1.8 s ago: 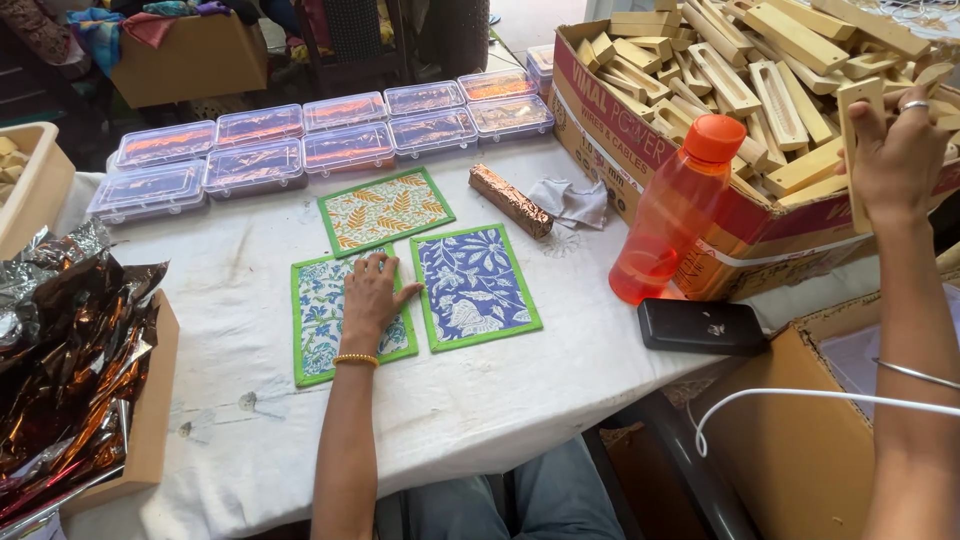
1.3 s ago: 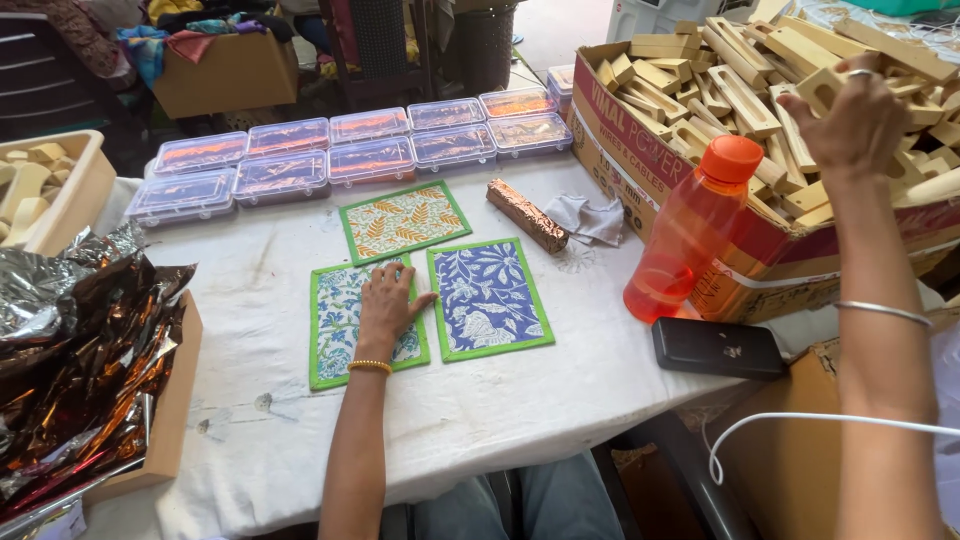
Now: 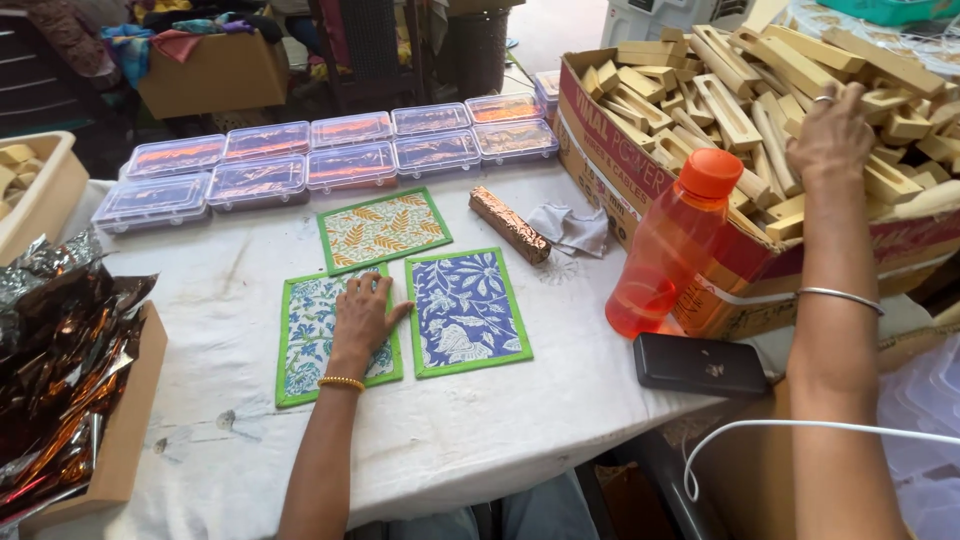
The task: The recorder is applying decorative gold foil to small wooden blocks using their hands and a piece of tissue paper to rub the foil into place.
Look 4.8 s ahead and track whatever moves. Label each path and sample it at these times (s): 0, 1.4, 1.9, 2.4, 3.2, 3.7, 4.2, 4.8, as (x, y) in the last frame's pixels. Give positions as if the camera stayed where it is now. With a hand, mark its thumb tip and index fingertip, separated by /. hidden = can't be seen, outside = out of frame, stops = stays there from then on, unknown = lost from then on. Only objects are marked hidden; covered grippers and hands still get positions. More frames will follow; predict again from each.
grooved wooden block: hidden hidden hidden (433, 303) (410, 264) (399, 268) stops
wooden block with small holes: (879, 174) hidden hidden (479, 301) (456, 289) (463, 269) (473, 236) (471, 237)
left hand: (414, 306)/(388, 281) (413, 306)/(388, 283) (414, 306)/(390, 283) (409, 290)/(395, 283) (388, 282)/(376, 278) (392, 292)/(364, 280) stops

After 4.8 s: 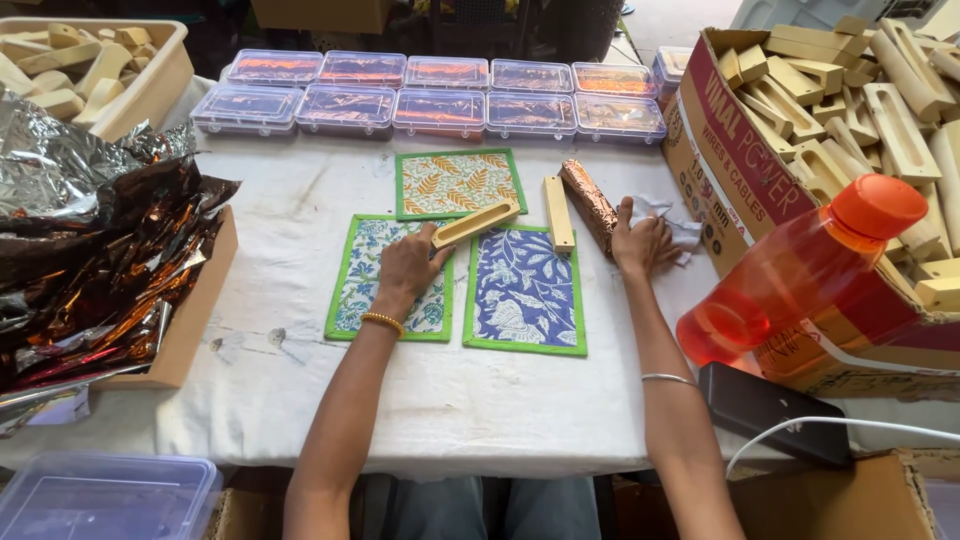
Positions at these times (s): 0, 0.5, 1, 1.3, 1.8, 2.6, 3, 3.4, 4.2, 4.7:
grooved wooden block: (475, 224) (477, 230) (479, 229) (477, 231) (482, 230) (500, 241) stops
pale grey wiping cloth: (665, 228) (532, 238) (533, 241) (524, 240) (537, 234) (487, 232) (492, 228) (522, 219) (514, 222) (525, 217)
left hand: (454, 250)/(436, 232) (459, 261)/(440, 243) (460, 260)/(440, 243) (461, 259)/(442, 240) (462, 260)/(443, 239) (470, 267)/(451, 258) (475, 268)/(455, 256) (475, 270)/(459, 249) stops
right hand: (629, 195)/(653, 208) (494, 250)/(500, 221) (486, 250)/(482, 230) (549, 214)/(556, 191) (492, 260)/(510, 241) (468, 263)/(471, 248) (476, 257)/(476, 245) (499, 240)/(504, 233) (482, 250)/(493, 237) (500, 239)/(512, 233)

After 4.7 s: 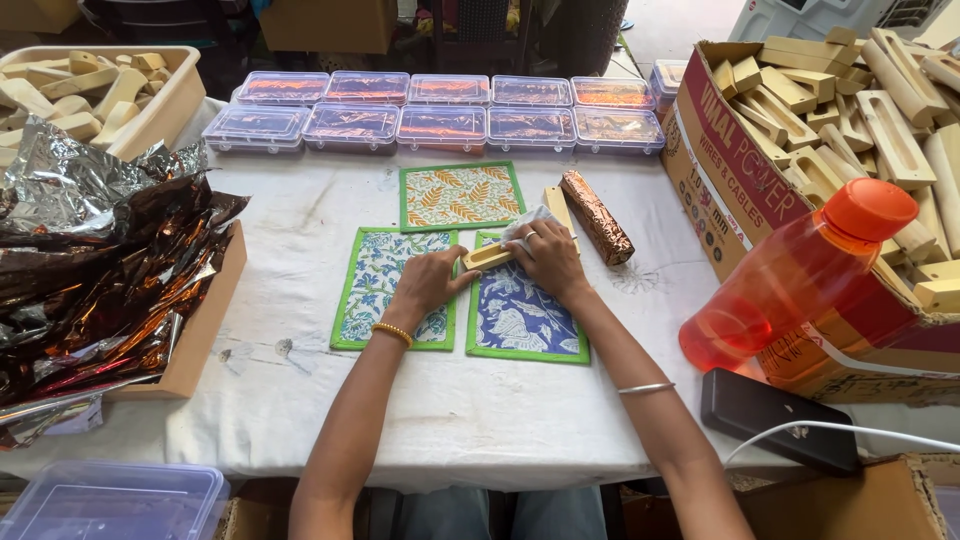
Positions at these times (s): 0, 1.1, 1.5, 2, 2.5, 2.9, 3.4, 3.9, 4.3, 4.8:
pale grey wiping cloth: (526, 226) (513, 231) (499, 238) (498, 238) (509, 233) (525, 225) (514, 229) (506, 231) (514, 229) (524, 224)
right hand: (503, 249)/(515, 242) (490, 259)/(498, 247) (469, 273)/(480, 254) (467, 273)/(476, 256) (476, 265)/(488, 249) (494, 252)/(505, 244) (487, 259)/(498, 245) (479, 264)/(489, 247) (482, 263)/(494, 247) (490, 256)/(502, 242)

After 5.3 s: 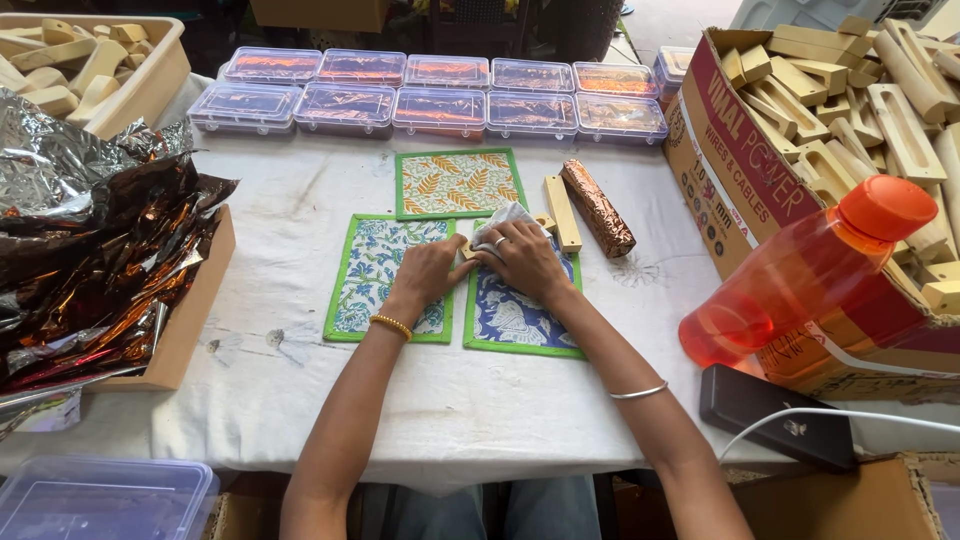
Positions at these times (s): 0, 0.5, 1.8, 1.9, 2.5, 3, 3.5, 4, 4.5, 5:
pale grey wiping cloth: (504, 220) (519, 215) (515, 217) (515, 217) (502, 218) (506, 216) (514, 214) (525, 209) (505, 214) (504, 216)
right hand: (477, 255)/(487, 237) (487, 243)/(501, 233) (484, 247)/(498, 235) (485, 248)/(496, 235) (478, 253)/(489, 239) (481, 250)/(493, 236) (485, 240)/(496, 232) (491, 233)/(504, 231) (482, 244)/(491, 235) (478, 250)/(492, 239)

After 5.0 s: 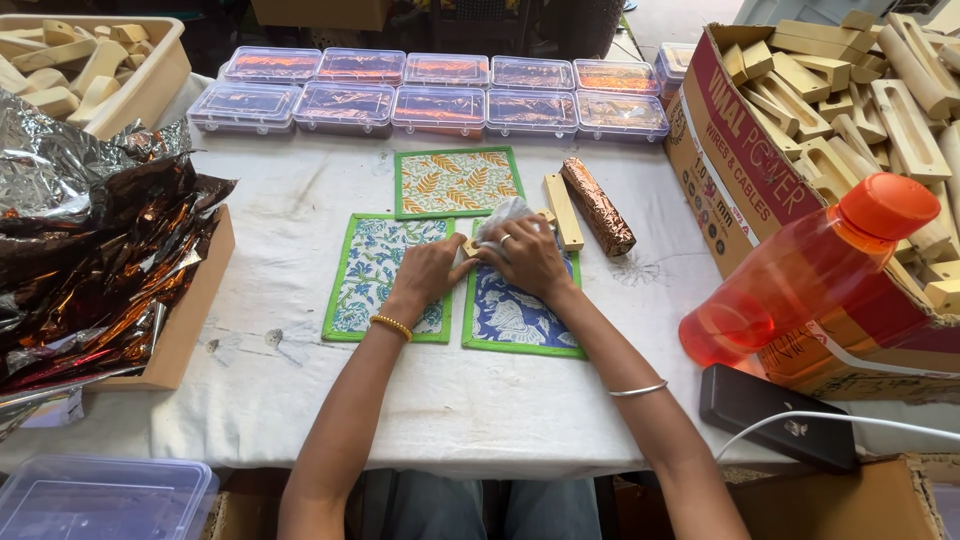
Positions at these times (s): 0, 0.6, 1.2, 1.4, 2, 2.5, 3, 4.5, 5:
pale grey wiping cloth: (506, 216) (530, 209) (520, 211) (506, 214) (523, 210) (519, 210) (516, 212) (516, 220) (514, 221)
right hand: (480, 250)/(493, 240) (498, 231)/(509, 230) (489, 242)/(501, 234) (481, 252)/(492, 238) (489, 241)/(502, 234) stops

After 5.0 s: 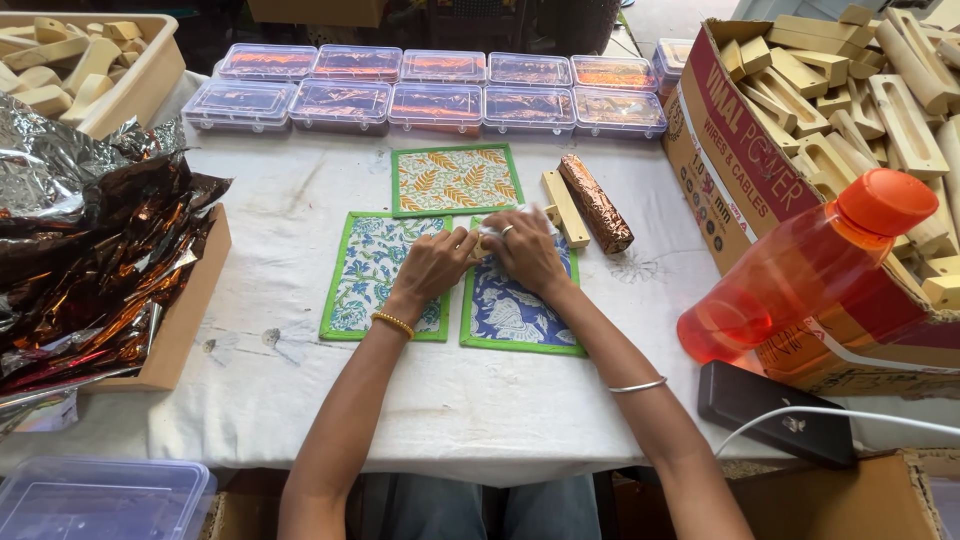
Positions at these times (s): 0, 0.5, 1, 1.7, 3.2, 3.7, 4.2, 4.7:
right hand: (482, 241)/(488, 224) (482, 243)/(490, 225) (485, 245)/(490, 227) (499, 230)/(511, 214) (485, 245)/(499, 223) stops

